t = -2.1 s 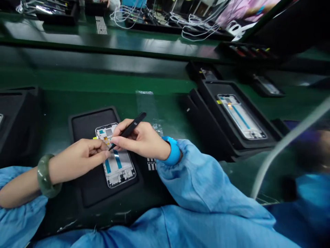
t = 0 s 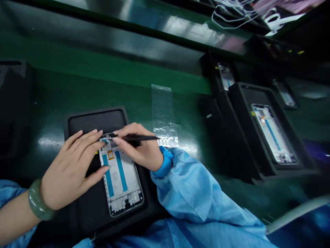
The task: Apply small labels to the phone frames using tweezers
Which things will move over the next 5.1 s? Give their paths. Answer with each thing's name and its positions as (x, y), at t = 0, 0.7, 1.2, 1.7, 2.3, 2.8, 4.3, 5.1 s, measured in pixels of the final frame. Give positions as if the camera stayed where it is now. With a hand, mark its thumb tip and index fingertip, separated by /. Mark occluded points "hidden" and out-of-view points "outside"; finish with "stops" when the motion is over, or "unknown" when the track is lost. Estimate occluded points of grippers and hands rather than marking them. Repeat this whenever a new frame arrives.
black tweezers: (135, 138) (131, 123) (128, 125) (126, 126) (124, 124) (120, 126) (125, 123) (117, 128)
right hand: (115, 138)/(118, 134) (112, 128)/(116, 126) (112, 129)/(114, 129) (112, 129)/(113, 129) (111, 129)/(111, 128) (109, 130)/(108, 129) (108, 129)/(110, 128) (107, 130)/(105, 132)

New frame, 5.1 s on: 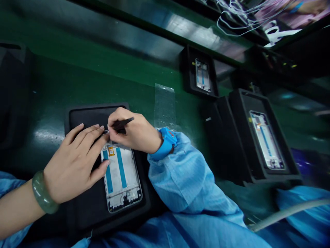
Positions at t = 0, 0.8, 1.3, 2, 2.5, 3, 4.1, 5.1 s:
black tweezers: (121, 125) hidden hidden hidden hidden (188, 168) (186, 163) (197, 162)
black foam tray with phone frame: (106, 169) (109, 43) (105, 39) stops
black foam tray with phone frame: (199, 73) (199, 73) (202, 65) (198, 71) (110, 177) stops
small label: hidden hidden hidden hidden hidden hidden (161, 170) (171, 173)
left hand: (107, 161)/(109, 136) (92, 145)/(89, 119) (101, 132)/(98, 116) (106, 68)/(100, 56) (104, 139)/(82, 104) (141, 211)/(158, 184) (148, 198)/(160, 180) (152, 199)/(159, 180)
right hand: (110, 126)/(108, 128) (153, 47)/(154, 53) (192, 89)/(197, 84) (200, 92)/(188, 89) (204, 171)/(180, 156) (172, 168)/(174, 164) (170, 163)/(172, 161) (182, 160)/(179, 160)

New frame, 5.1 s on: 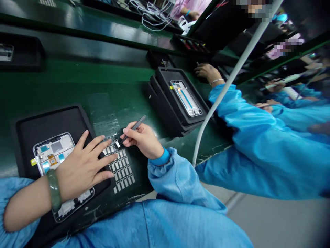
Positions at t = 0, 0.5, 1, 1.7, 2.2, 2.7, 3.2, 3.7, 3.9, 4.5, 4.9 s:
black tweezers: (134, 127) (80, 128) (60, 119) (63, 120) (61, 117) (60, 120) (58, 122) (56, 129) (60, 131) (64, 122) (63, 121)
small label: (118, 143) (59, 157) (40, 141) (44, 141) hidden hidden hidden hidden hidden hidden hidden
left hand: (113, 172)/(117, 155) (60, 157)/(65, 161) (55, 165)/(48, 151) (55, 164)/(48, 149) (54, 162)/(55, 147) (56, 162)/(54, 144) (56, 161)/(54, 144) (55, 160)/(53, 144) (57, 163)/(54, 143) (58, 165)/(54, 142) (59, 165)/(55, 142)
right hand: (121, 130)/(125, 132) (57, 136)/(70, 131) (35, 127)/(52, 125) (42, 132)/(53, 127) (39, 126)/(50, 124) (43, 130)/(47, 126) (43, 130)/(45, 128) (43, 135)/(40, 135) (47, 134)/(46, 134) (47, 130)/(51, 128) (45, 131)/(49, 129)

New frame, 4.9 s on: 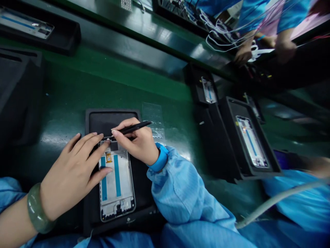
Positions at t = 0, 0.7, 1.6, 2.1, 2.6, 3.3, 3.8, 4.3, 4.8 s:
black tweezers: (130, 129) (124, 131) (126, 131) (131, 127) (126, 131) (125, 138) (128, 129) (126, 127) (126, 127)
right hand: (113, 132)/(115, 131) (107, 134)/(109, 131) (109, 136)/(111, 132) (113, 131)/(115, 130) (108, 137)/(111, 133) (108, 144)/(109, 138) (110, 136)/(113, 131) (108, 133)/(112, 130) (108, 132)/(111, 131)

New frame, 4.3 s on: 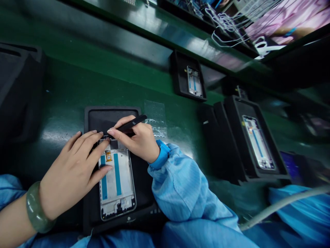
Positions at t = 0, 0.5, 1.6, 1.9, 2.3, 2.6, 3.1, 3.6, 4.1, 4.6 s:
black tweezers: (128, 125) (127, 126) (129, 132) (127, 132) (131, 130) (126, 135) (123, 137) (125, 129) (125, 135) (130, 130)
left hand: (110, 166)/(109, 141) (110, 166)/(109, 140) (109, 165)/(109, 140) (109, 165)/(108, 140) (110, 165)/(109, 141) (109, 165)/(109, 140) (109, 164)/(108, 141) (109, 164)/(109, 141) (109, 164)/(108, 142) (103, 148)/(104, 135)
right hand: (108, 131)/(113, 129) (109, 131)/(112, 129) (110, 137)/(111, 132) (108, 137)/(110, 132) (111, 137)/(112, 131) (110, 138)/(110, 134) (108, 139)/(109, 135) (109, 132)/(110, 130) (110, 134)/(110, 134) (114, 135)/(115, 132)

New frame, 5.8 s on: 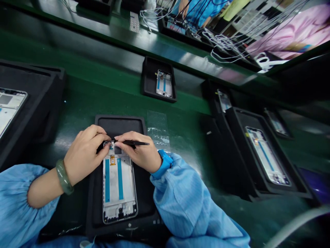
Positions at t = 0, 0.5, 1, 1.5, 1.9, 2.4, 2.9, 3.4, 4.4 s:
black tweezers: (131, 143) (133, 138) (132, 138) (132, 138) (131, 138) (132, 138) (131, 135) (132, 133) (149, 126)
left hand: (107, 142)/(110, 140) (107, 143)/(109, 141) (108, 143)/(109, 141) (108, 142)/(109, 141) (109, 143)/(109, 141) (109, 140)/(108, 143) (110, 150)/(110, 141) stops
right hand: (116, 144)/(117, 140) (118, 141)/(118, 138) (117, 143)/(118, 138) (117, 143)/(117, 138) (116, 141)/(118, 138) (117, 141)/(118, 138) (117, 138)/(117, 136) (117, 136)/(118, 135) (141, 123)/(135, 122)

